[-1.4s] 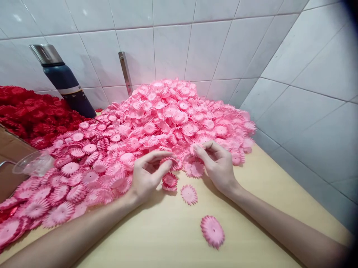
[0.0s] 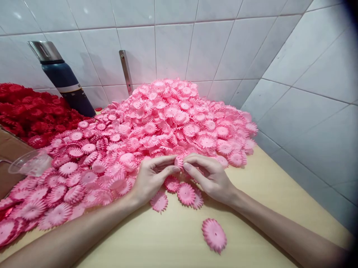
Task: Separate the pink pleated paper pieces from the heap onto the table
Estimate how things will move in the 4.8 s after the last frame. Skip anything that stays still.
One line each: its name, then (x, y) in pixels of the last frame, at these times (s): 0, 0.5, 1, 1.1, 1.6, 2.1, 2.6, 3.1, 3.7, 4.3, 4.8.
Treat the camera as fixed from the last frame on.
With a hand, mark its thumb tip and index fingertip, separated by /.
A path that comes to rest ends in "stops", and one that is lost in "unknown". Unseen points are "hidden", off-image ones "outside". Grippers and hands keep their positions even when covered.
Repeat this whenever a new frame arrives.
pink pleated paper piece: hidden hidden hidden (185, 156) (194, 163) (196, 176) (202, 186) (205, 180) (203, 187) (206, 181) (204, 183)
left hand: (181, 168)/(181, 158) (182, 166)/(179, 168) (171, 154)/(169, 161) (170, 154)/(168, 160) (173, 158)/(173, 160) (177, 161)/(177, 163) (180, 165)/(180, 167) (174, 160)/(174, 164) (180, 165)/(179, 166) (173, 159)/(174, 161) (173, 157)/(172, 158)
right hand: (185, 167)/(182, 172) (184, 168)/(182, 172) (193, 156)/(192, 164) (195, 154)/(195, 162) (203, 158)/(202, 167) (183, 167)/(191, 168) (180, 169)/(180, 168) (185, 160)/(186, 164) (181, 168)/(180, 170) (187, 158)/(187, 161) (190, 157)/(193, 153)

